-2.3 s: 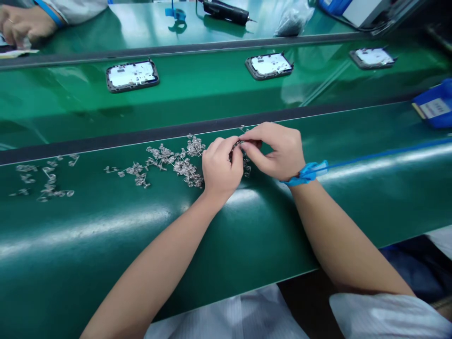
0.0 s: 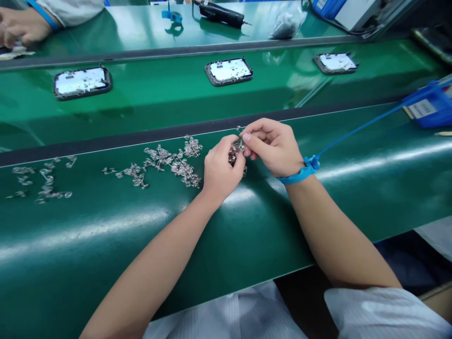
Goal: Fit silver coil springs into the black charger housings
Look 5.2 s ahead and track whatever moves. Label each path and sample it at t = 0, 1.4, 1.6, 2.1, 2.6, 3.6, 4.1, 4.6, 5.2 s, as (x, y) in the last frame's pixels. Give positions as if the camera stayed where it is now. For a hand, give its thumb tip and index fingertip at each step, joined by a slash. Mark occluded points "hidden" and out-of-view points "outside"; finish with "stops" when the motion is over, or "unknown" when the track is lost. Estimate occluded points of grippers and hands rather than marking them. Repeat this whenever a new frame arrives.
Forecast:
tangled bunch of silver coil springs: (236, 151) (233, 144) (233, 145) (231, 143) (237, 148) (235, 152) (233, 148) (241, 144) (233, 144)
left hand: (239, 151)/(240, 140) (225, 148)/(231, 133) (233, 149)/(238, 136) (231, 143)/(233, 142) (240, 148)/(244, 151) (248, 152)/(244, 148) (242, 145)/(241, 141) (247, 142)/(239, 139) (240, 139)/(233, 135)
right hand: (241, 136)/(241, 138) (245, 140)/(246, 131) (244, 137)/(245, 134) (246, 132)/(247, 136) (248, 136)/(244, 145) (241, 148)/(250, 150) (244, 142)/(250, 140) (247, 142)/(249, 136) (260, 144)/(258, 143)

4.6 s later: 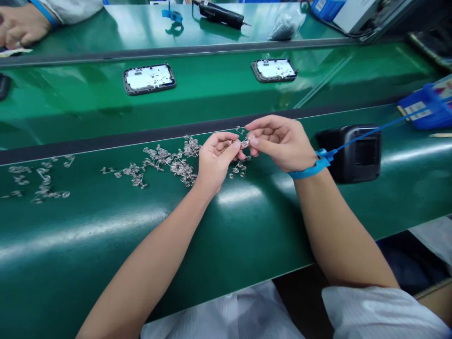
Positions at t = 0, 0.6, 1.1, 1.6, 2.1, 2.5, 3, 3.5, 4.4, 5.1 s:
tangled bunch of silver coil springs: (241, 144) (233, 144) (237, 155) (231, 149) (232, 150) (231, 147) (231, 147) (237, 151) (237, 152) (239, 148)
left hand: (247, 142)/(239, 139) (240, 139)/(233, 136) (247, 159)/(241, 138) (242, 148)/(238, 147) (242, 148)/(236, 145) (239, 144)/(232, 142) (238, 143)/(229, 141) (242, 143)/(234, 143) (239, 138)/(234, 142) (242, 140)/(231, 140)
right hand: (247, 142)/(249, 136) (260, 145)/(257, 144) (240, 155)/(241, 155) (248, 144)/(242, 145) (244, 145)/(246, 144) (250, 140)/(245, 147) (253, 138)/(244, 143) (256, 136)/(248, 142) (251, 146)/(249, 146) (244, 144)/(244, 142)

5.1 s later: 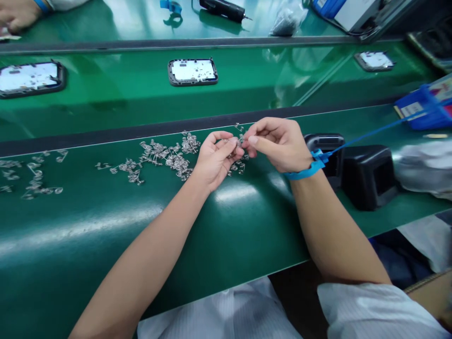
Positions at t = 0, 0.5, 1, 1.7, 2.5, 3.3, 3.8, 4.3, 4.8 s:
tangled bunch of silver coil springs: (238, 145) (234, 153) (237, 160) (233, 145) (234, 144) (239, 149) hidden hidden hidden
black charger housing: (325, 158) (325, 158) (325, 158) (325, 158) (325, 158) (325, 158) (325, 158) (317, 168) (271, 213)
silver coil spring: hidden hidden hidden hidden hidden hidden (257, 126) (335, 144) (283, 222)
left hand: (240, 137)/(230, 137) (240, 137)/(233, 142) (249, 144)/(245, 154) (246, 139)/(236, 139) (237, 143)/(236, 144) (247, 154)/(239, 152) (234, 149)/(237, 145) (293, 201)/(303, 188) (285, 256)/(268, 228)
right hand: (243, 140)/(243, 139) (252, 137)/(241, 146) (239, 160)/(243, 162) (247, 136)/(242, 142) (237, 141)/(254, 139) (253, 144)/(257, 154) (256, 126)/(255, 126) (336, 147)/(326, 134) (301, 235)/(288, 205)

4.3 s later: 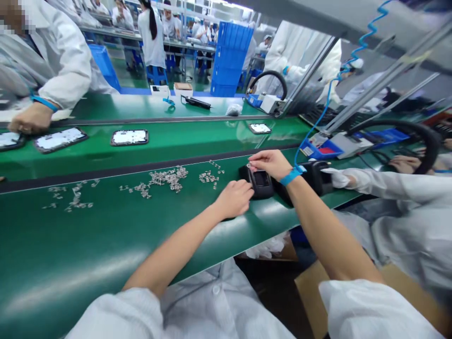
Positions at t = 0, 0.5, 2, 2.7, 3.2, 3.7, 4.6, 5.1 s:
black charger housing: (258, 182) (236, 211) (181, 255) (170, 256) (92, 265) stops
black charger housing: (290, 186) (290, 186) (290, 186) (290, 186) (290, 186) (263, 196) (234, 238) (234, 237)
silver coil spring: (249, 165) (231, 200) (181, 242) hidden hidden hidden hidden hidden
silver coil spring: hidden hidden hidden hidden (213, 183) (247, 177) (226, 228) (225, 227)
left hand: (247, 201)/(251, 192) (243, 231)/(234, 219) (203, 295)/(195, 263) (183, 289)/(175, 268) (178, 264)/(175, 264) (283, 234)/(281, 214) (245, 270)/(233, 248) (245, 273)/(236, 245)
right hand: (246, 165)/(248, 162) (235, 200)/(235, 194) (187, 238)/(182, 244) (203, 205)/(201, 205) (213, 185)/(217, 187) (246, 170)/(252, 170) (232, 227)/(227, 229) (233, 228)/(226, 229)

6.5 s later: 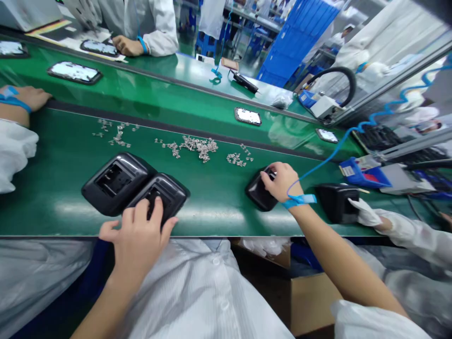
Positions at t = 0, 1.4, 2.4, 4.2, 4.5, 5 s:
black charger housing: (160, 199) (135, 191) (135, 191) (114, 183) (79, 176) (79, 176)
black charger housing: (263, 189) (226, 201) (227, 204) (156, 211) (130, 194) (130, 194)
black charger housing: (338, 202) (338, 202) (338, 202) (304, 193) (286, 191) (228, 208)
left hand: (170, 215)/(159, 200) (238, 229)/(231, 205) (242, 232)/(234, 210) (139, 198)/(118, 188) (165, 201)/(142, 177) (235, 240)/(231, 214)
right hand: (264, 172)/(269, 168) (231, 191)/(228, 193) (237, 192)/(232, 191) (296, 184)/(314, 176) (268, 190)/(280, 184) (248, 149)/(248, 151)

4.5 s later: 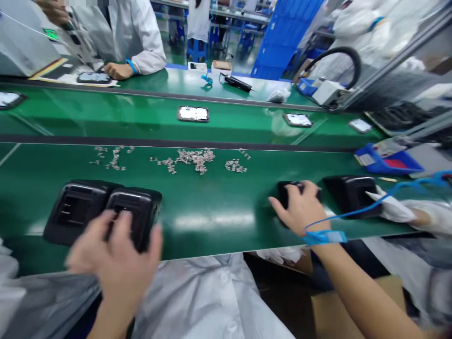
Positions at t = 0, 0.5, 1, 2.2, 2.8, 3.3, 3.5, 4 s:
black charger housing: (295, 198) (230, 225) (213, 214) (196, 208) (198, 213) (183, 216) stops
black charger housing: (353, 195) (353, 195) (353, 195) (353, 195) (353, 195) (313, 192) (294, 190) (249, 201)
silver coil spring: hidden (246, 153) (253, 163) (193, 200) hidden hidden hidden hidden
left hand: (163, 227)/(133, 207) (242, 261)/(236, 230) (221, 234)/(212, 218) (212, 227)/(204, 213) (210, 233)/(201, 215) (247, 252)/(238, 228) (261, 262)/(258, 229) (259, 252)/(249, 220)
right hand: (275, 198)/(288, 188) (248, 154)/(249, 155) (253, 162)/(254, 163) (199, 195)/(192, 198) (227, 180)/(223, 179) (290, 186)/(324, 171) (281, 190)/(310, 177) (244, 154)/(244, 153)

